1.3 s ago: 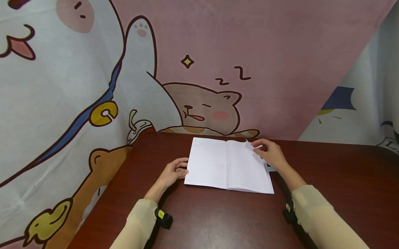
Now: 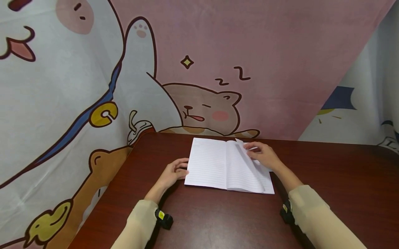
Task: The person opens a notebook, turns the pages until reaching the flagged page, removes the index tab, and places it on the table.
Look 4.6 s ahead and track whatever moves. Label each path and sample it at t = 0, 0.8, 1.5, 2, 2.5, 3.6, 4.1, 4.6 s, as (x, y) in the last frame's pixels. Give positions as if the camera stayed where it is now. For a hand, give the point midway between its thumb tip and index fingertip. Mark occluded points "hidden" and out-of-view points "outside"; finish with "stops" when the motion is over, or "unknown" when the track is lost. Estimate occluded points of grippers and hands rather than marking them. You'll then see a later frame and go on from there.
right hand: (250, 150) (244, 151) (242, 153) (238, 153) (236, 153) (230, 153) (230, 154) (228, 156)

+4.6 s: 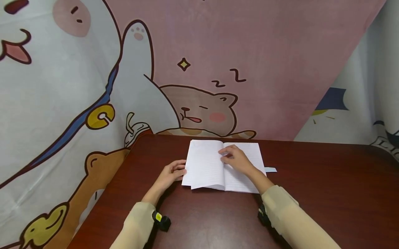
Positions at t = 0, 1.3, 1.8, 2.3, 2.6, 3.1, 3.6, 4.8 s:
right hand: (225, 156) (226, 156) (229, 152) (233, 150) (236, 150) (243, 149) (248, 148) (258, 150)

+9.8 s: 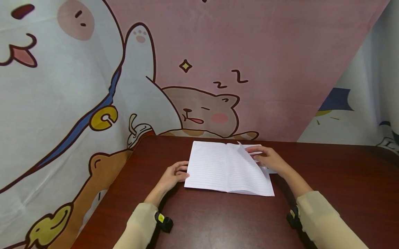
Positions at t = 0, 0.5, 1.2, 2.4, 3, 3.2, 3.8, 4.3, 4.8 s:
right hand: (254, 154) (250, 155) (244, 156) (238, 157) (235, 158) (234, 157) (231, 158) (228, 159) (226, 162)

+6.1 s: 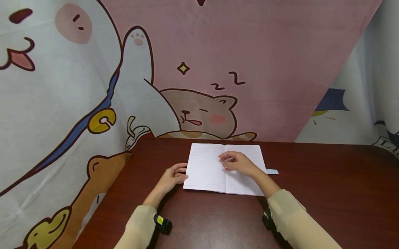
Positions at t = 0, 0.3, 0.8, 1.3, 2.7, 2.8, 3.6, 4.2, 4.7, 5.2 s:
right hand: (225, 161) (227, 160) (232, 157) (241, 153) (254, 147) (255, 147) (260, 151) (260, 153) stops

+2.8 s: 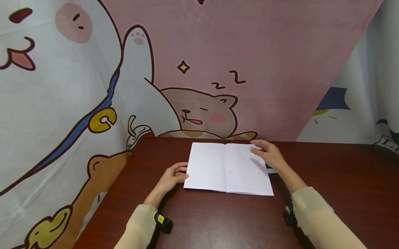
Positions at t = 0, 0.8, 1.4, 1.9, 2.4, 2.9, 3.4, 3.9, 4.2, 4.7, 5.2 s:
right hand: (256, 146) (261, 150) (261, 153) (261, 151) (260, 153) (259, 152) (261, 151) (265, 148) (265, 148) (263, 149) (255, 150)

